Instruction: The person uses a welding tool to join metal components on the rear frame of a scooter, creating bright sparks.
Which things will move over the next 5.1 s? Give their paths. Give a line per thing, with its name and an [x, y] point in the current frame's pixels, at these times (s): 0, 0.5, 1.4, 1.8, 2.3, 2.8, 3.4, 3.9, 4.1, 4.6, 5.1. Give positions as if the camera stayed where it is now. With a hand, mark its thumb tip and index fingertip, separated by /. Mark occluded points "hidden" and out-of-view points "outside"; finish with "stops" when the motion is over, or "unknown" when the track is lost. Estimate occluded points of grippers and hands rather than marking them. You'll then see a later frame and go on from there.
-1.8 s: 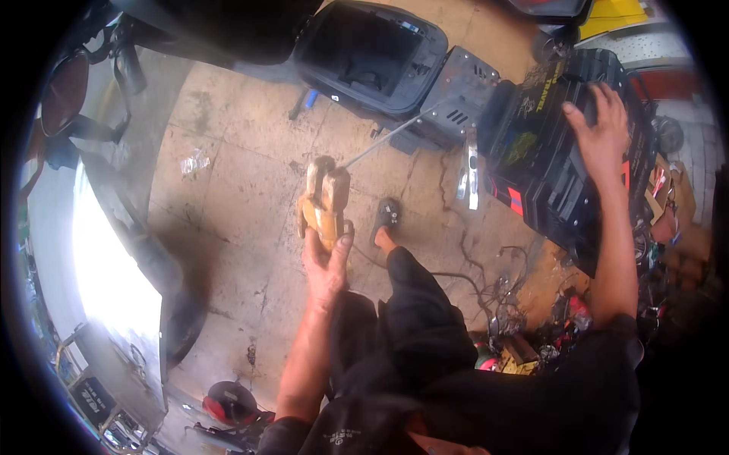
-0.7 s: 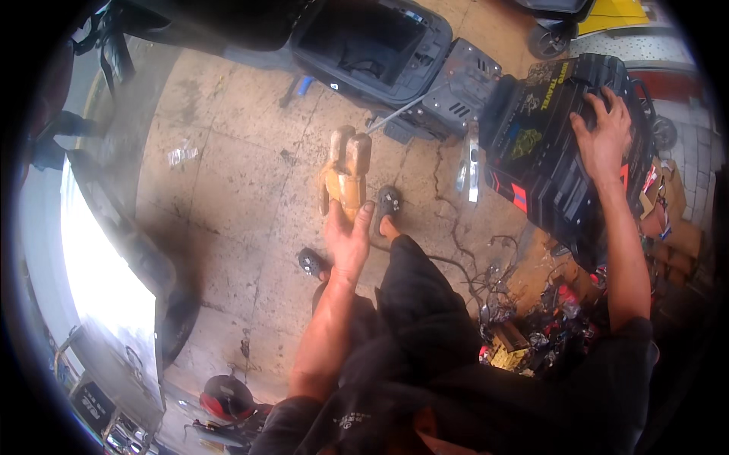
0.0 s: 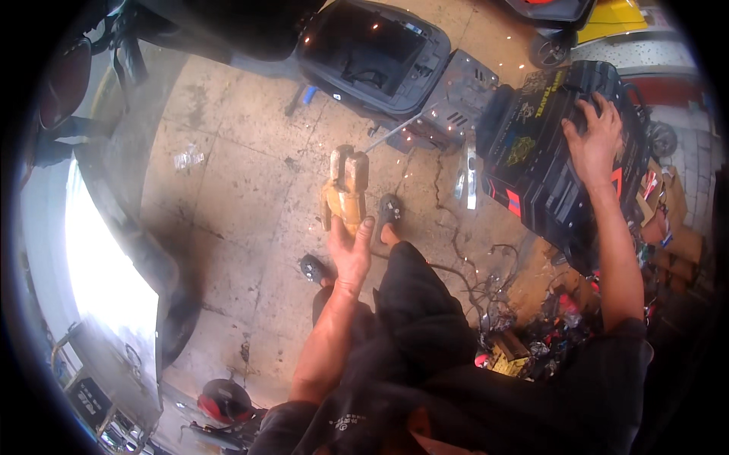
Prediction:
yellow welding electrode holder with rod: [346, 198] [349, 193] [339, 186] [383, 206] [350, 201] [353, 194] [354, 194] [354, 198] [345, 194] [341, 203] [349, 200]
left hand: [368, 216]/[355, 213] [374, 209]/[359, 207] [360, 199]/[350, 201] [389, 225]/[371, 215] [376, 220]/[359, 212] [379, 210]/[366, 208] [378, 213]/[366, 210] [377, 213]/[368, 209] [366, 207]/[362, 207] [367, 217]/[357, 219] [372, 214]/[364, 214]

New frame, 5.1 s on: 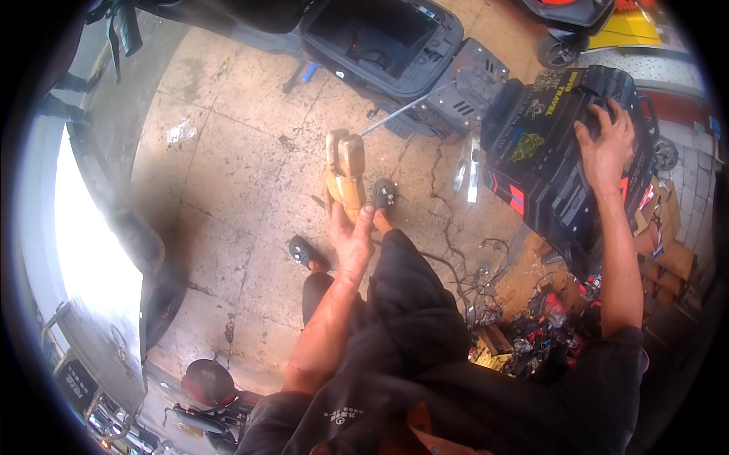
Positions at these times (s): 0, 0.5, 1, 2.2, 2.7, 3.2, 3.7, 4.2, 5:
yellow welding electrode holder with rod: [345, 183] [347, 181] [340, 180] [350, 185] [351, 184] [353, 183] [343, 176] [358, 188] [362, 185]
left hand: [369, 200]/[360, 200] [371, 198]/[360, 198] [358, 193]/[358, 196] [375, 201]/[363, 205] [375, 200]/[364, 195] [376, 201]/[363, 196] [371, 197]/[358, 191] [382, 208]/[364, 202] [384, 203]/[367, 203]

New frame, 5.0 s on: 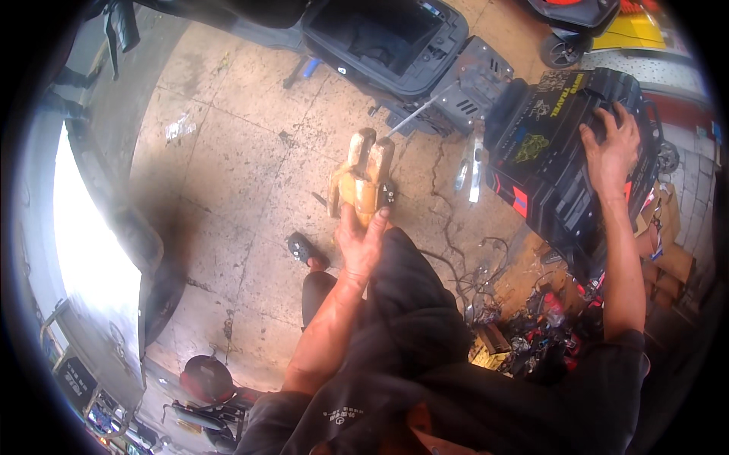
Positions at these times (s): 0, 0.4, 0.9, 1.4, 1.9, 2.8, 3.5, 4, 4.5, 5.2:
yellow welding electrode holder with rod: [363, 184] [363, 184] [364, 186] [362, 188] [359, 187] [358, 187] [377, 178] [383, 213] [372, 199] [299, 188]
left hand: [386, 203]/[368, 203] [385, 204]/[366, 202] [386, 205]/[368, 196] [384, 206]/[368, 200] [384, 207]/[368, 202] [380, 206]/[362, 202] [390, 207]/[370, 195] [392, 228]/[376, 215] [388, 223]/[366, 203] [298, 221]/[280, 201]

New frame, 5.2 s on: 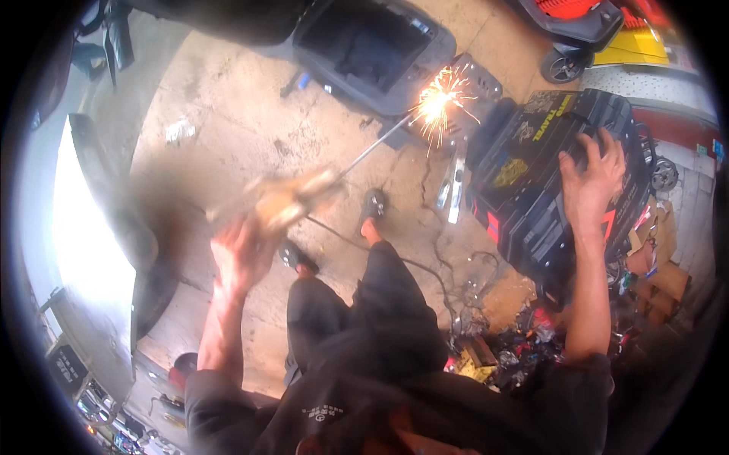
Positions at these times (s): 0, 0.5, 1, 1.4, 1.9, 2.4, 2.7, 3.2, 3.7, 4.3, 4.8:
yellow welding electrode holder with rod: [279, 205] [277, 249] [286, 215] [281, 243] [318, 213] [326, 203] [324, 207] [326, 206] [324, 208] [329, 205] [323, 209]
left hand: [277, 234]/[261, 216] [283, 277]/[277, 264] [293, 248]/[281, 245] [299, 272]/[292, 261] [330, 239]/[323, 227] [335, 232]/[331, 228] [334, 234]/[331, 232] [336, 233]/[331, 221] stops

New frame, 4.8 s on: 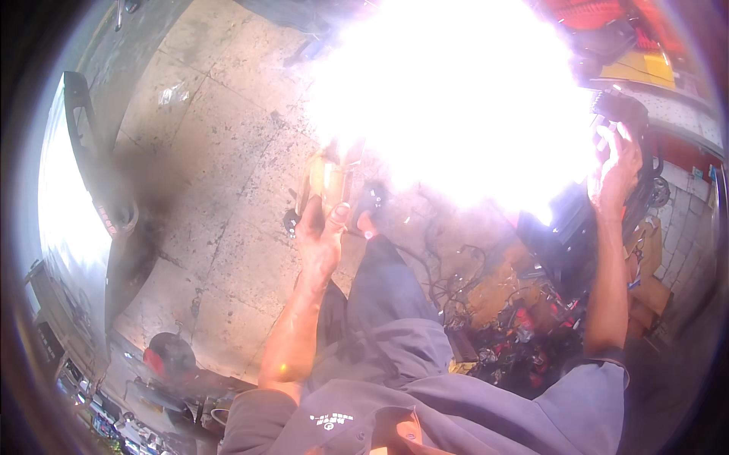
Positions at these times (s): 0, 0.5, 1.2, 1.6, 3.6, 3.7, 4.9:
yellow welding electrode holder with rod: [329, 176] [330, 174] [331, 174] [356, 169] [367, 196] [394, 210] [334, 192]
left hand: [344, 202]/[335, 191] [338, 205]/[333, 196] [339, 203]/[334, 193] [362, 200]/[348, 186] [372, 223]/[354, 203] [386, 234]/[370, 206] [342, 220]/[332, 206]
right hand: [609, 130]/[612, 123] [591, 144]/[604, 128] [589, 146]/[600, 128] [605, 145]/[615, 132] [593, 143]/[604, 126] stops

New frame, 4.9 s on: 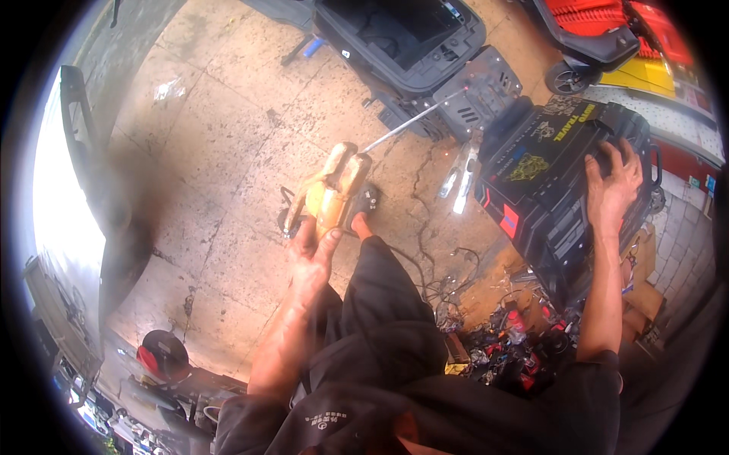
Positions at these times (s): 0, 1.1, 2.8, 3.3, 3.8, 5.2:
yellow welding electrode holder with rod: [331, 197] [333, 196] [335, 194] [333, 194] [335, 193] [189, 191]
left hand: [338, 226]/[328, 211] [336, 227]/[328, 213] [339, 223]/[331, 215] [340, 224]/[332, 213] [340, 223]/[328, 206] [207, 214]/[225, 207]

